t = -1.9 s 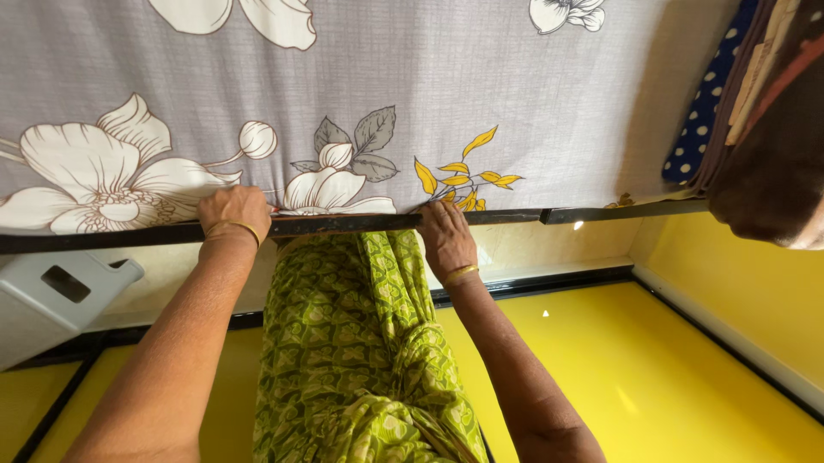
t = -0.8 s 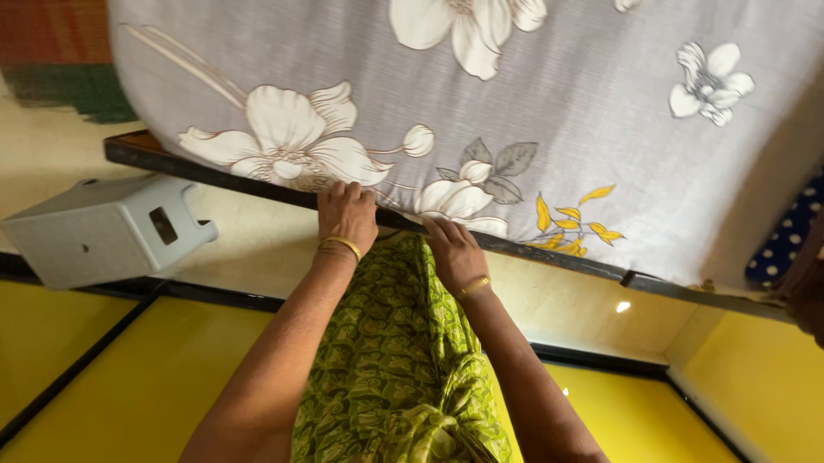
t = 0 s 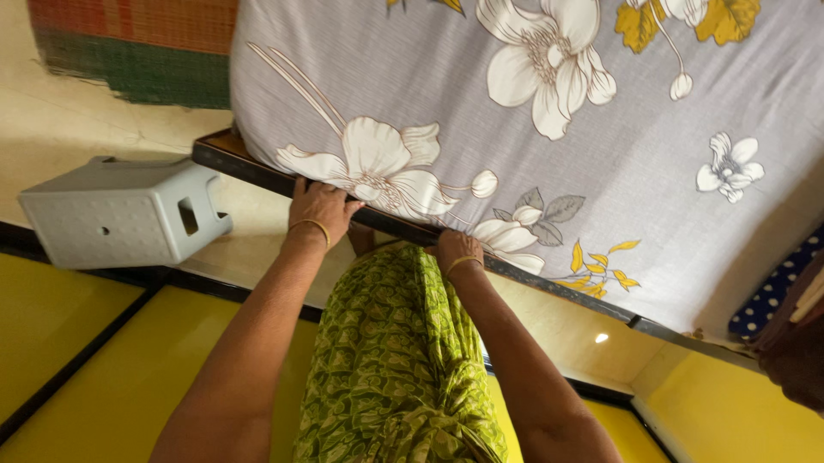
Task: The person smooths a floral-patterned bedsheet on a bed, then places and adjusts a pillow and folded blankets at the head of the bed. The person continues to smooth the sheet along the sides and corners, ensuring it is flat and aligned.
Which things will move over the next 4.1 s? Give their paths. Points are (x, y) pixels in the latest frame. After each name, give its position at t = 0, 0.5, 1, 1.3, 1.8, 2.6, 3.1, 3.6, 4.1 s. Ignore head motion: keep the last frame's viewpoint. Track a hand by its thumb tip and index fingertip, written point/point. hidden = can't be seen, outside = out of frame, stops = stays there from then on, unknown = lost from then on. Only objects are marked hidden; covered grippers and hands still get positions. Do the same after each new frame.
grey floral bedsheet: (528, 141) (543, 111) (556, 88) (569, 73) (565, 60) outside outside outside outside
left hand: (360, 202)/(345, 185) (357, 203)/(337, 206) (317, 133)/(260, 120) (260, 89)/(253, 145) (252, 130)/(229, 135) (234, 128)/(259, 145) (227, 115)/(253, 130) (221, 100)/(259, 132) outside
right hand: (426, 247)/(445, 244) (429, 252)/(447, 248) (425, 251)/(445, 250) (427, 253)/(444, 253) (428, 255)/(444, 250) (265, 27)/outside outside outside outside

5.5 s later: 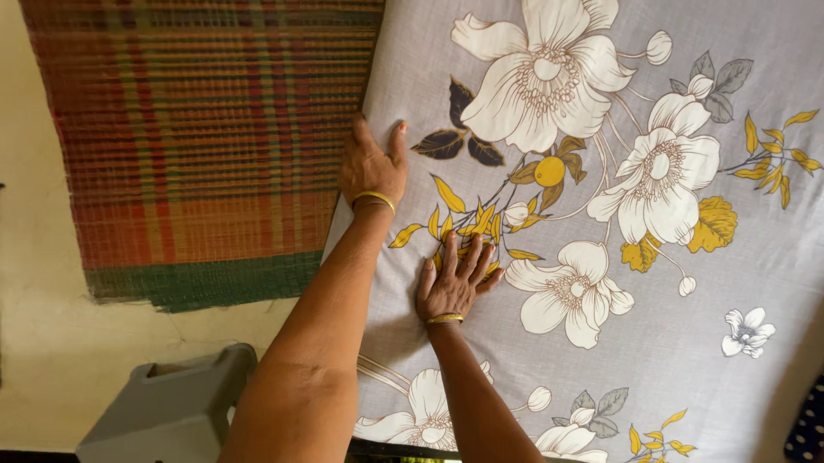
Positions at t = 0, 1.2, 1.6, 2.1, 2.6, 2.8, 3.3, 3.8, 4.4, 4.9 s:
grey floral bedsheet: (592, 231) (591, 230) (584, 207) (603, 142) (616, 128) (614, 121) (617, 93) (598, 108) (560, 148) (558, 177)
left hand: (402, 125)/(357, 113) (395, 123)/(355, 117) (395, 124)/(359, 115) outside outside outside outside outside (398, 84)/(383, 86) (376, 141)/(354, 130)
right hand: (429, 261)/(454, 233) (458, 178)/(492, 151) (421, 126)/(464, 96) (422, 128)/(461, 97) (423, 131)/(460, 102) (423, 133)/(459, 104) (422, 133)/(460, 104) (424, 133)/(461, 103) stops

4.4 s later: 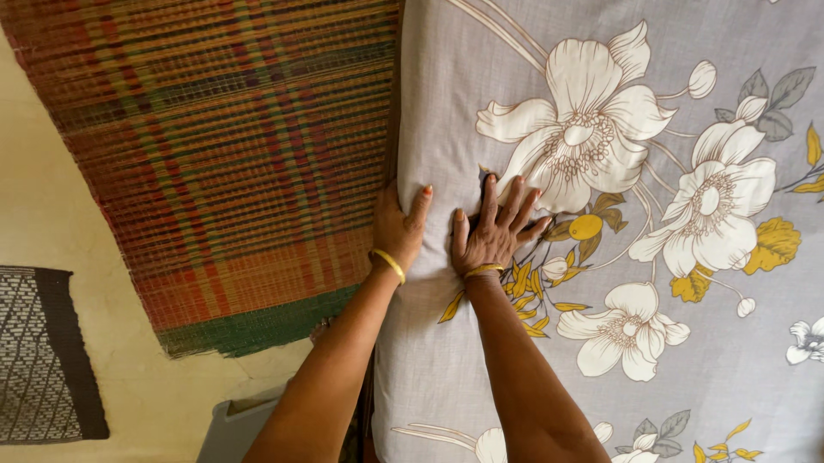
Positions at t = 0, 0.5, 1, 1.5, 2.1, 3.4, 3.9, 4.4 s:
grey floral bedsheet: (605, 231) (605, 259) (621, 283) (597, 297) (600, 267) (657, 142) (700, 44) outside
left hand: (431, 190)/(412, 178) (415, 241)/(390, 226) (408, 236)/(397, 230) (403, 231)/(391, 224) (443, 152)/(393, 115) outside outside outside
right hand: (457, 212)/(494, 177) (458, 212)/(495, 176) (458, 213)/(492, 176) (444, 220)/(481, 184) (448, 284)/(481, 265) (433, 295)/(466, 278) (486, 79)/(525, 55) outside

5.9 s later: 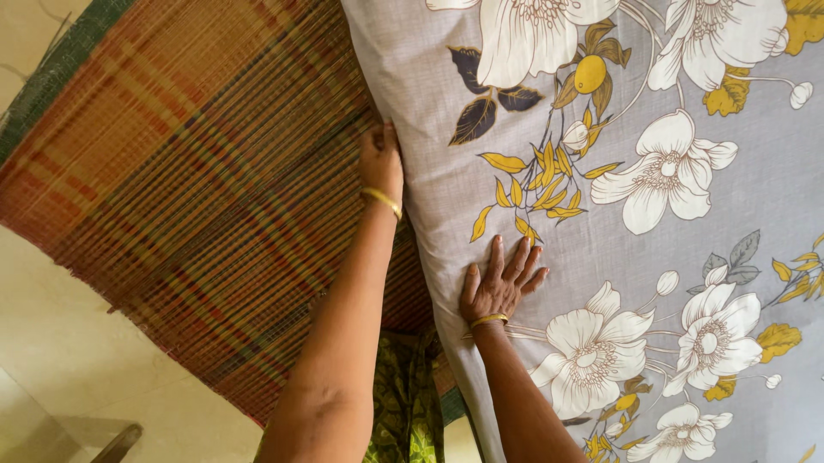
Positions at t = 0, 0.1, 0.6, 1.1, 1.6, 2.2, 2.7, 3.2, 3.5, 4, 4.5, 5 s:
grey floral bedsheet: (612, 212) (612, 210) (613, 204) (631, 163) (625, 144) (597, 146) (597, 96) outside outside outside outside outside
left hand: (386, 127)/(388, 133) (388, 116)/(390, 129) (365, 102)/(366, 108) (423, 43)/(404, 72) (400, 33)/(372, 73) (391, 38)/(373, 62) outside outside outside outside outside outside/(353, 2)
right hand: (472, 265)/(499, 237) (472, 266)/(499, 238) (470, 264)/(497, 235) (468, 269)/(494, 239) (462, 269)/(484, 243) (470, 263)/(499, 235) outside outside outside outside outside outside

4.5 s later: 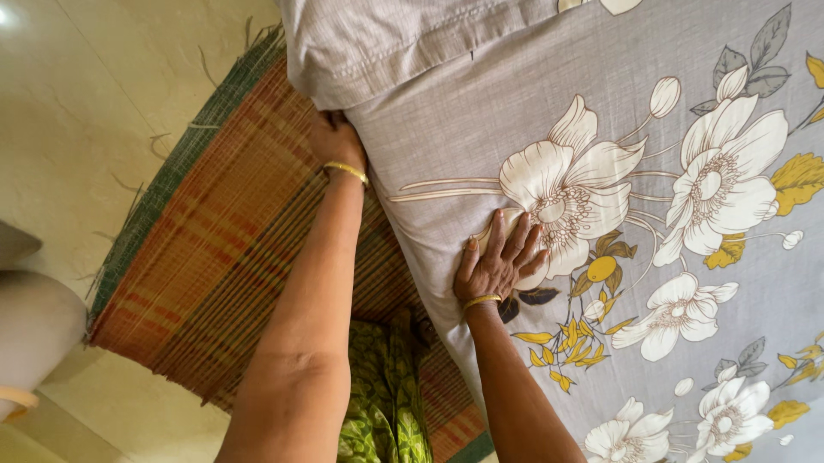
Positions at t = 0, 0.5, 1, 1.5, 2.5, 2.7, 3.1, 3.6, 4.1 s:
grey floral bedsheet: (612, 225) (602, 232) (597, 248) (606, 299) (621, 304) (615, 295) (605, 296) (588, 295) (579, 315)
left hand: (336, 108)/(333, 105) (387, 213)/(397, 208) (383, 230)/(385, 227) (439, 217)/(399, 208) (421, 216)/(388, 213) (423, 214)/(389, 214) (420, 213)/(395, 227) (417, 209)/(390, 223) (416, 205)/(399, 218)
right hand: (473, 240)/(502, 212) (473, 239)/(502, 211) (473, 238)/(502, 210) (467, 236)/(497, 208) (546, 319)/(579, 312) stops

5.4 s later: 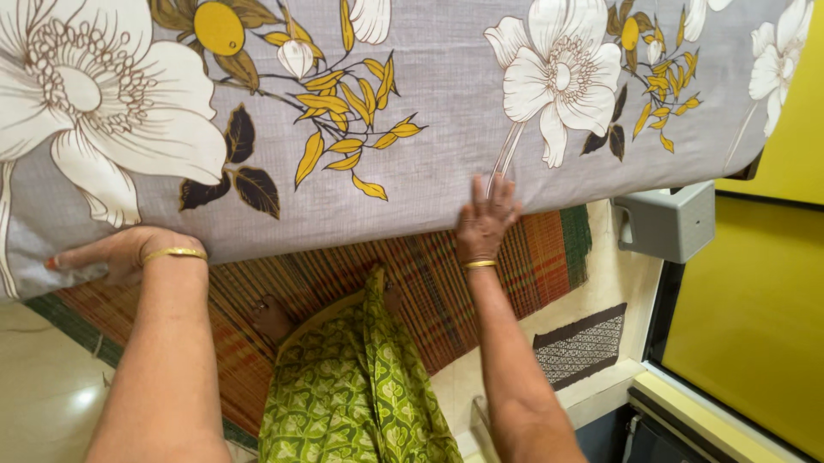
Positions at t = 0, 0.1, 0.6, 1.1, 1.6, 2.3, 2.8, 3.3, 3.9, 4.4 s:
grey floral bedsheet: (386, 116) (389, 111) (362, 76) (347, 50) (336, 66) outside outside outside (353, 6) (358, 6)
left hand: (50, 255)/(126, 252) (52, 253)/(135, 249) (50, 258)/(119, 256) (73, 257)/(100, 273) (321, 136)/(262, 76) (313, 137)/(258, 82) (312, 139)/(261, 83) (312, 136)/(261, 80) (315, 137)/(264, 87) (315, 139)/(265, 91)
right hand: (465, 204)/(477, 177) (509, 199)/(528, 180) (414, 98)/(447, 70) (418, 100)/(450, 70) (417, 98)/(448, 70) (417, 100)/(446, 71) (415, 96)/(445, 68) (416, 96)/(446, 65) (415, 99)/(447, 70) (417, 100)/(447, 72)

